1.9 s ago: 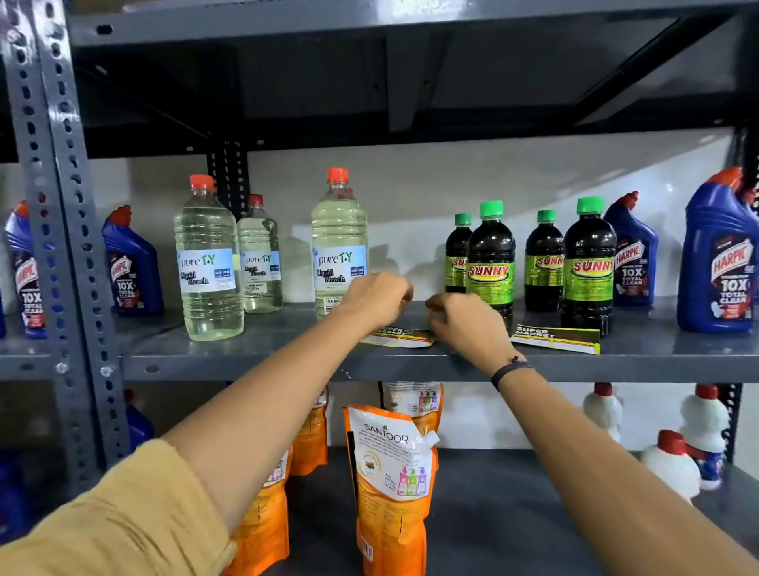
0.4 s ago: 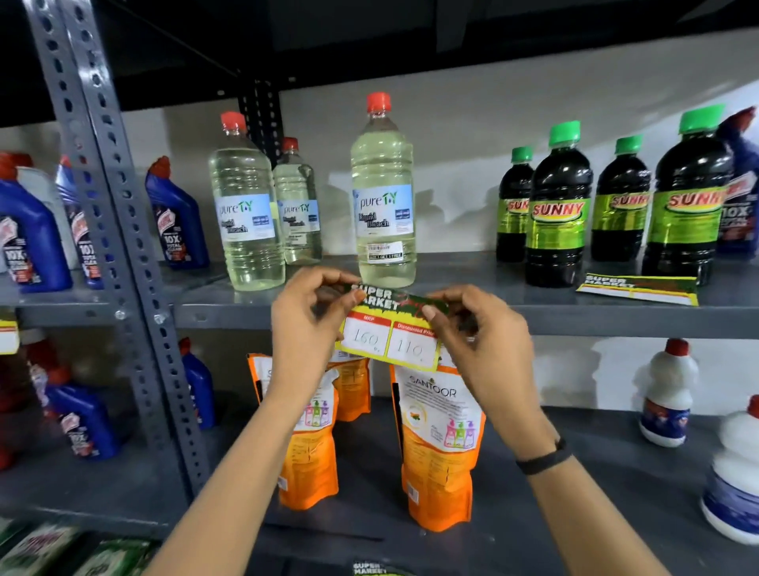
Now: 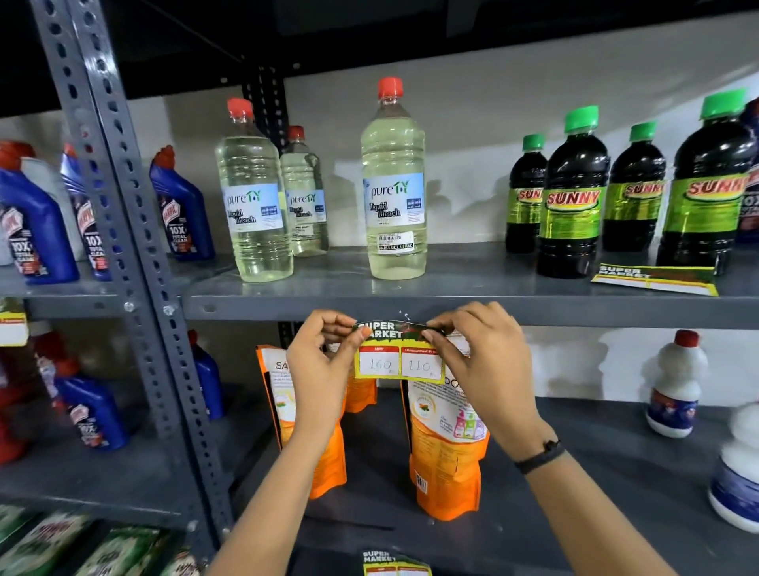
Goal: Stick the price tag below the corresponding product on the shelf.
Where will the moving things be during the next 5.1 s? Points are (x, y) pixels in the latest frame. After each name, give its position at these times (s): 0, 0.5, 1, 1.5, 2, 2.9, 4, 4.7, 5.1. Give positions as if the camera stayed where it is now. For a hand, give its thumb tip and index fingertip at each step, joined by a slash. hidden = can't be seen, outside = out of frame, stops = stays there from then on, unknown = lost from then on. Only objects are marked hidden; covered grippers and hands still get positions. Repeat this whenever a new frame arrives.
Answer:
yellow price tag marked 160/110: (400, 352) (402, 348) (405, 332) stops
yellow price tag marked 150/75: (655, 279) (655, 279) (655, 279) (655, 279) (655, 279) (668, 278) (648, 272) outside outside
left hand: (365, 328)/(355, 323) (371, 324)/(358, 321) (372, 307)/(360, 304) (401, 299)/(382, 286) (401, 295)/(395, 291) (630, 245)/(626, 245) (604, 242)/(617, 238) (716, 232)/(751, 213) (731, 327)/(733, 322)
right hand: (429, 330)/(434, 325) (431, 330)/(437, 327) (434, 310)/(439, 309) (433, 303)/(443, 291) (433, 302)/(443, 294) (748, 251)/(744, 245) (695, 258)/(714, 262) outside outside

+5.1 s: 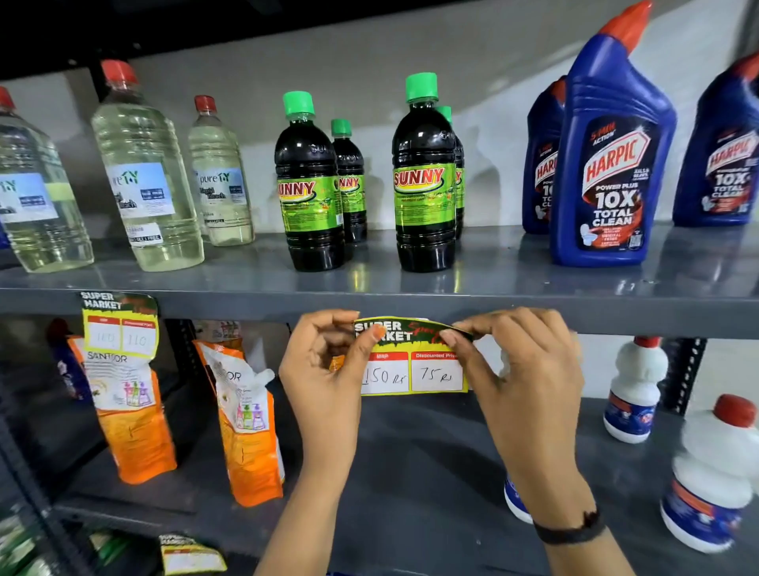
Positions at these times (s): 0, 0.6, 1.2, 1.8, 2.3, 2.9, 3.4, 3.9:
yellow price tag marked 150/75: (409, 356) (403, 358) (392, 335) (396, 335) (398, 334) (373, 336) stops
left hand: (377, 324)/(357, 319) (372, 325)/(356, 319) (357, 300)/(340, 298) (394, 283)/(383, 294) (385, 280)/(380, 297) (472, 292)/(458, 253) outside outside
right hand: (450, 327)/(457, 327) (442, 328)/(450, 332) (430, 298)/(440, 305) (430, 303)/(447, 284) (430, 306)/(447, 286) (559, 300)/(573, 254) outside outside

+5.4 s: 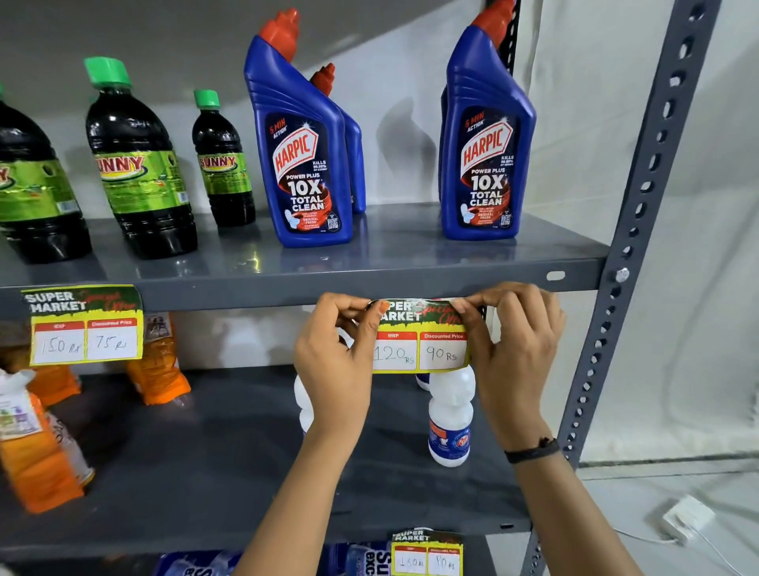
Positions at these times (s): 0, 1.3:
yellow price tag marked 120/90: (417, 335) (411, 303)
left hand: (381, 296)/(368, 304) (415, 263)/(388, 263)
right hand: (465, 293)/(474, 303) (456, 256)/(464, 254)

